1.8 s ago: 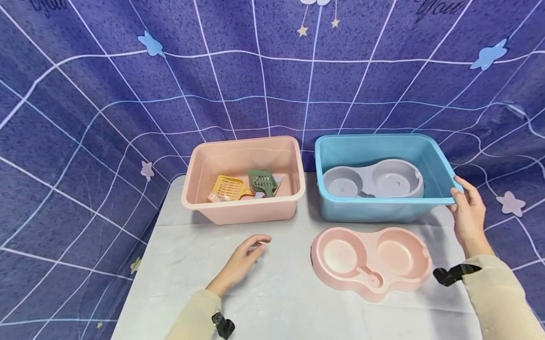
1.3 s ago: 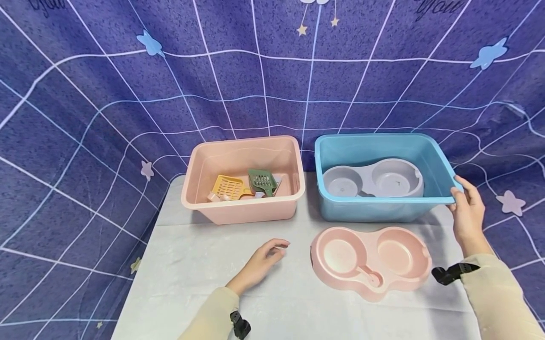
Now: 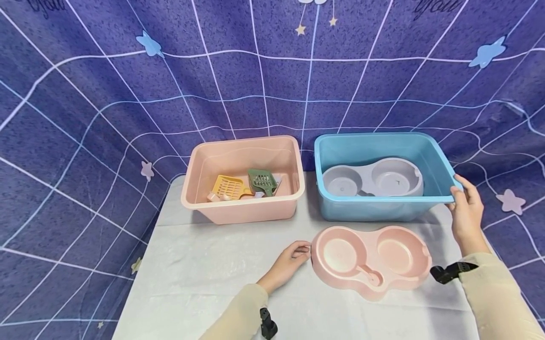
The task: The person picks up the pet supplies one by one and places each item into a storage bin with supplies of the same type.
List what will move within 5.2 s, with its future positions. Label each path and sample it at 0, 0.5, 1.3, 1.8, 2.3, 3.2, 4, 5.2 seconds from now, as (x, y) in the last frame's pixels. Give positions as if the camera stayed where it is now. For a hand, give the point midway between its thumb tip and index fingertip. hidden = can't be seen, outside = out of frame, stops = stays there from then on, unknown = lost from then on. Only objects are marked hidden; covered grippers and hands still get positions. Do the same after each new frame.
pink double pet bowl: (371, 260) (371, 260) (372, 259) (372, 259) (372, 259) (372, 260) (371, 259) (360, 253)
left hand: (305, 248) (310, 245) (314, 243) (315, 241) (314, 241) (315, 243) (313, 244) (295, 243)

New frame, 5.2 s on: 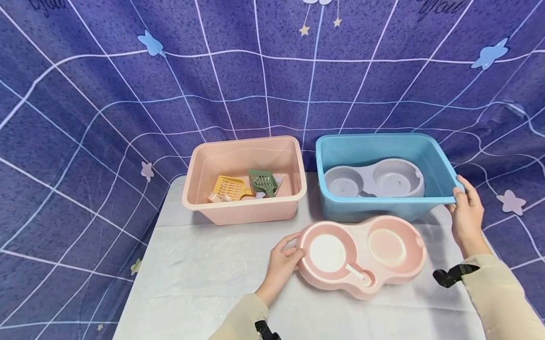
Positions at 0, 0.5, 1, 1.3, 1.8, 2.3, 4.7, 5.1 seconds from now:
pink double pet bowl: (362, 254) (365, 257) (367, 255) (369, 253) (375, 245) (384, 236) (394, 172) (391, 161)
left hand: (297, 244) (297, 244) (296, 242) (296, 240) (298, 232) (302, 220) (314, 157) (315, 149)

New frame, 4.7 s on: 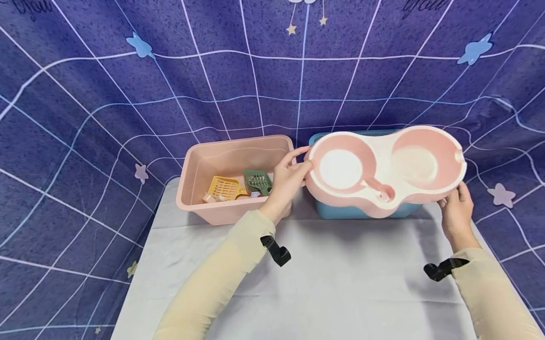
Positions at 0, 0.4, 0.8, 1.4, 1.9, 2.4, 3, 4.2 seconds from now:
pink double pet bowl: (384, 168) (381, 158) (381, 147) (379, 150) (377, 158) (378, 163) (378, 165) (372, 168)
left hand: (305, 155) (307, 148) (309, 140) (313, 141) (317, 148) (322, 151) (325, 156) (312, 163)

